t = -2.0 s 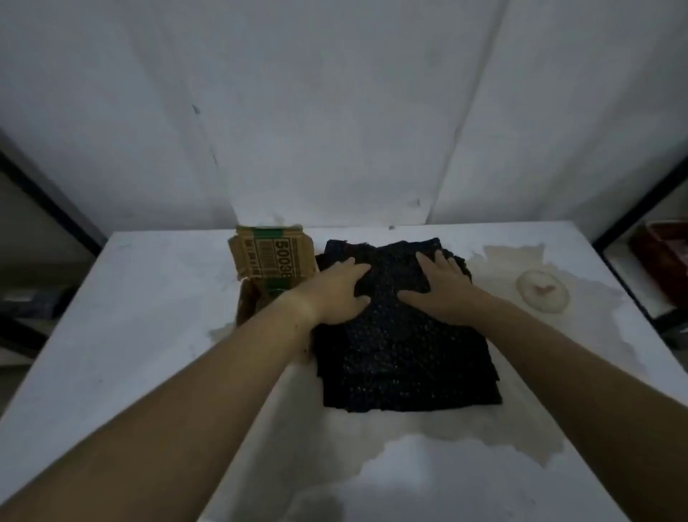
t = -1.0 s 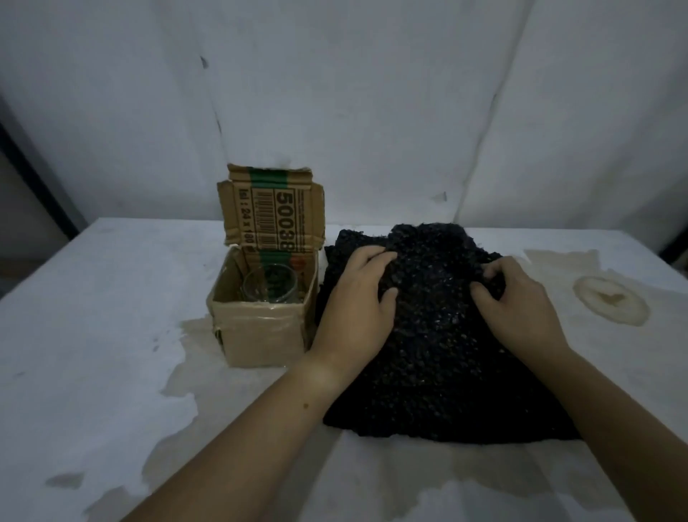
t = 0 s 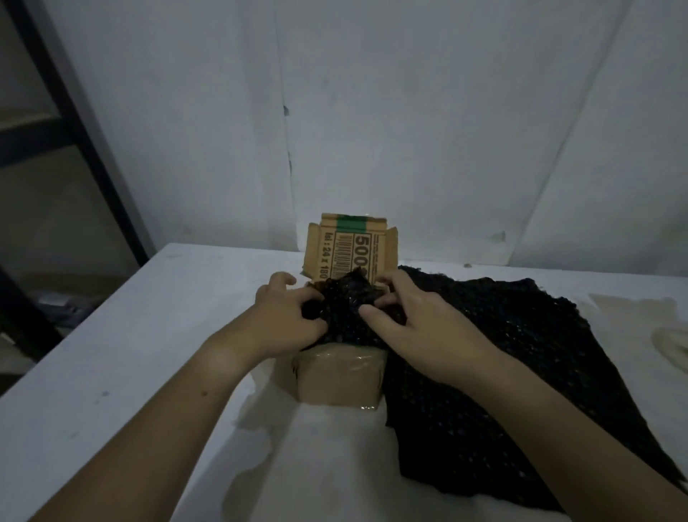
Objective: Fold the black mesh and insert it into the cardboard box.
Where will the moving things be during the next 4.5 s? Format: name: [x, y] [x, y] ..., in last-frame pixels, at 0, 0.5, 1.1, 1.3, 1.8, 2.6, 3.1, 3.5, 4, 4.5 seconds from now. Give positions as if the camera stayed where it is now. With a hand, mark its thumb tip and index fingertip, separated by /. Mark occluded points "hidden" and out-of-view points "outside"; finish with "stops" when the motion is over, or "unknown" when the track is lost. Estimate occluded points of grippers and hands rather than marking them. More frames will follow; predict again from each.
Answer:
black mesh sheet: [346, 310] [344, 323] [339, 323] [340, 325] [351, 327] [341, 326] [338, 320] [346, 320] [347, 322] [345, 327]
left hand: [326, 324]/[326, 297] [324, 340]/[314, 336] [305, 333]/[327, 307] [317, 328]/[328, 317] [332, 342]/[329, 325] [327, 318]/[313, 312] [336, 386]/[315, 368] [339, 341]/[352, 304] [344, 334]/[329, 314] [329, 372]/[309, 355]
right hand: [359, 307]/[369, 272] [365, 320]/[346, 290] [361, 313]/[361, 311] [356, 336]/[365, 313] [372, 320]/[371, 319] [363, 359]/[369, 347] [355, 373]/[350, 364] [351, 346]/[341, 306] [356, 350]/[348, 299] [365, 368]/[385, 364]

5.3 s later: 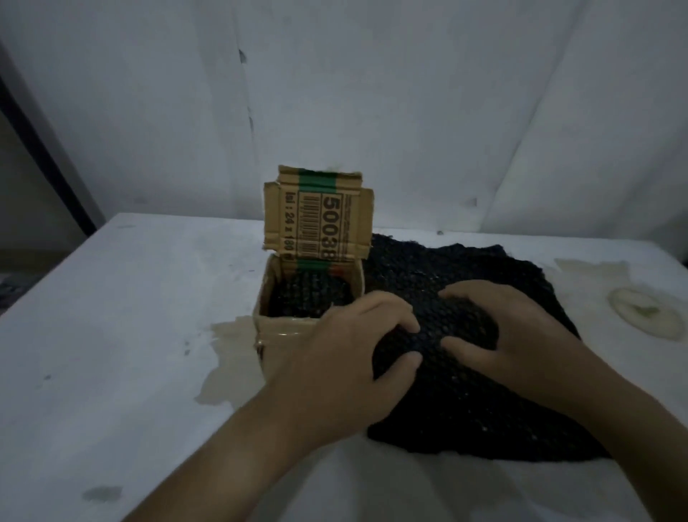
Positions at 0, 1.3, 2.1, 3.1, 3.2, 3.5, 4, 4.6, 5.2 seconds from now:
black mesh sheet: [441, 307] [482, 309] [303, 299] [309, 298] [309, 297] [308, 292] [315, 289] stops
left hand: [422, 348]/[423, 325] [456, 293]/[473, 268] [254, 280]/[228, 280] [286, 302]/[294, 296] [286, 299]/[291, 298] [289, 287]/[301, 264] [303, 310]/[306, 261] [297, 302]/[302, 288] [298, 299]/[306, 275]
right hand: [442, 346]/[436, 295] [531, 333]/[531, 311] [356, 283]/[355, 252] [318, 297]/[320, 256] [316, 302]/[322, 262] [317, 298]/[320, 269] [332, 310]/[316, 262] [325, 286]/[326, 251] [330, 286]/[331, 256]

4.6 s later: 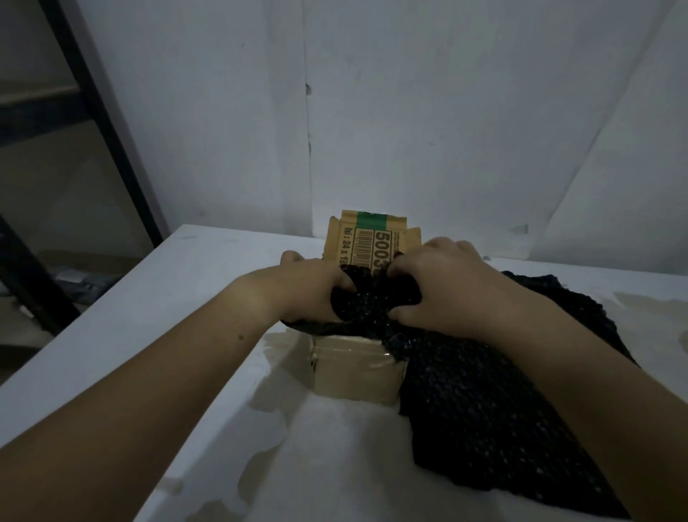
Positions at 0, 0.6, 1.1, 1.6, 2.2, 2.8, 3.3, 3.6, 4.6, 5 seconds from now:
left hand: [356, 320]/[358, 306] [354, 317]/[361, 293] [357, 317]/[361, 286] [345, 319]/[355, 302] [315, 360]/[330, 337] [330, 349]/[338, 337] [357, 296]/[355, 279] [339, 319]/[352, 281] [343, 326]/[349, 285] [338, 335]/[335, 307]
right hand: [384, 306]/[384, 271] [389, 306]/[389, 277] [380, 312]/[373, 288] [404, 353]/[386, 336] [398, 368]/[391, 362] [378, 356]/[367, 358] [384, 329]/[389, 344] [366, 317]/[341, 271] [375, 345]/[381, 306] [390, 337]/[382, 295]

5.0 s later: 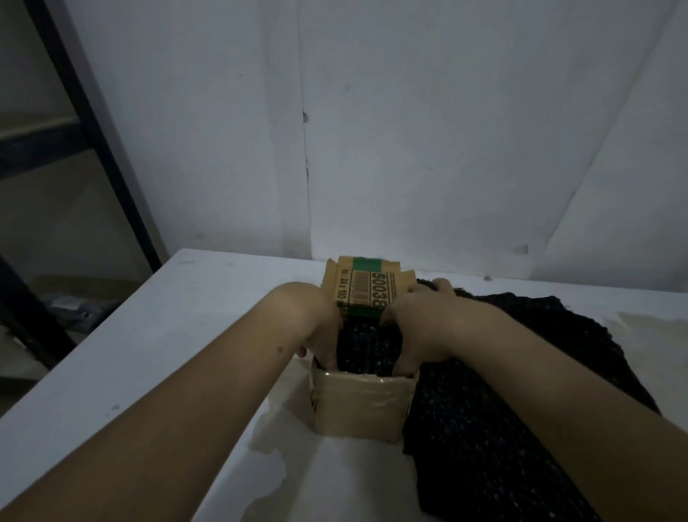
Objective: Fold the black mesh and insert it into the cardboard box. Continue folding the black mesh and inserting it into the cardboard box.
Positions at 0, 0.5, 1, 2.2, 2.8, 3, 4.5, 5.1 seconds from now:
black mesh sheet: hidden hidden hidden [528, 386] [557, 398] [562, 396] [362, 352] [368, 353]
left hand: [337, 370]/[333, 338] [351, 363]/[364, 322] [358, 381]/[339, 354] [466, 404]/[472, 416] [477, 387]/[509, 363] [492, 368]/[468, 336] [355, 360]/[346, 315] [367, 363]/[347, 323]
right hand: [391, 372]/[382, 325] [389, 381]/[377, 320] [386, 380]/[380, 331] [585, 415]/[588, 413] [614, 413]/[639, 410] [640, 391]/[652, 391] [401, 351]/[395, 334] [378, 354]/[381, 341]

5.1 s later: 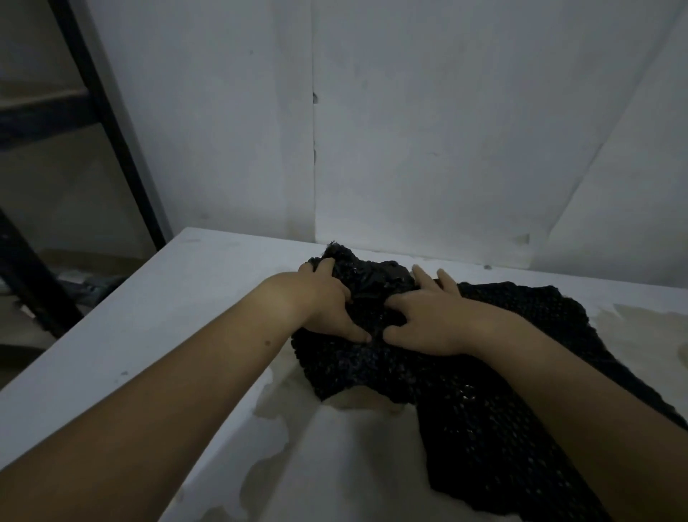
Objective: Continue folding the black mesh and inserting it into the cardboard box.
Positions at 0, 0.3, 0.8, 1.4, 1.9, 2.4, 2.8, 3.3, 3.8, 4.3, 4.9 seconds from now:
black mesh sheet: [371, 328] [379, 326] [373, 324] [373, 327] [371, 325] [372, 323] [372, 322] [365, 318] [370, 313] [360, 306] [362, 298]
left hand: [369, 337]/[351, 301] [370, 336]/[355, 298] [370, 339]/[355, 299] [369, 339]/[357, 302] [369, 339]/[356, 300] [367, 336]/[356, 300] [369, 337]/[357, 302] [353, 373]/[345, 328] [335, 331]/[347, 334] [350, 358]/[348, 354] [337, 332]/[327, 285]
right hand: [381, 329]/[383, 318] [406, 308]/[390, 281] [395, 315]/[382, 294] [397, 325]/[379, 301] [395, 368]/[382, 348] [407, 365]/[402, 336] [413, 386]/[402, 371] [395, 360]/[398, 359] [386, 385]/[413, 379] [379, 360]/[356, 329] [382, 376]/[360, 363]

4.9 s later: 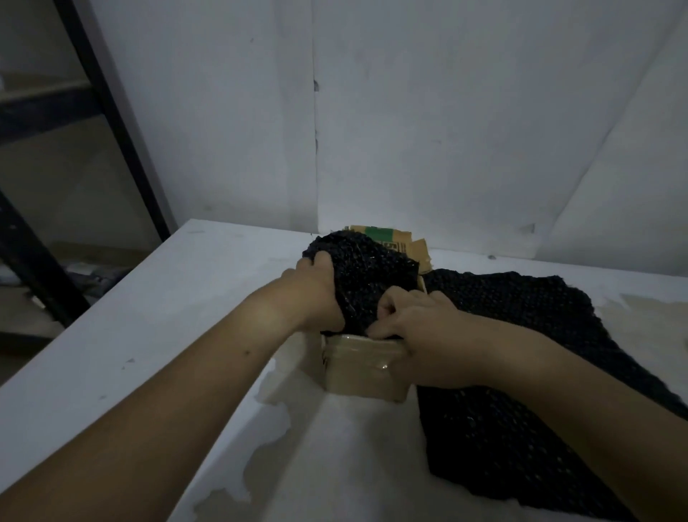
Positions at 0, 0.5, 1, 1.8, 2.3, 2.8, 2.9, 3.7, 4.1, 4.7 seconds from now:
black mesh sheet: [362, 286] [367, 289] [371, 288] [372, 290] [380, 299] [377, 304] [374, 306] [382, 317] [377, 320] [374, 305]
left hand: [338, 320]/[327, 274] [341, 323]/[353, 243] [347, 314]/[371, 299] [348, 298]/[364, 248] [355, 303]/[373, 289] [354, 291]/[369, 277] [348, 292]/[361, 280] [343, 293]/[357, 284] [343, 293]/[350, 281] [339, 294]/[326, 247]
right hand: [382, 363]/[361, 351] [391, 323]/[392, 278] [384, 348]/[388, 310] [391, 318]/[388, 259] [394, 323]/[376, 271] [386, 334]/[373, 294] [392, 334]/[375, 293] [354, 309]/[341, 289] [349, 332]/[345, 297] [359, 328]/[355, 284]

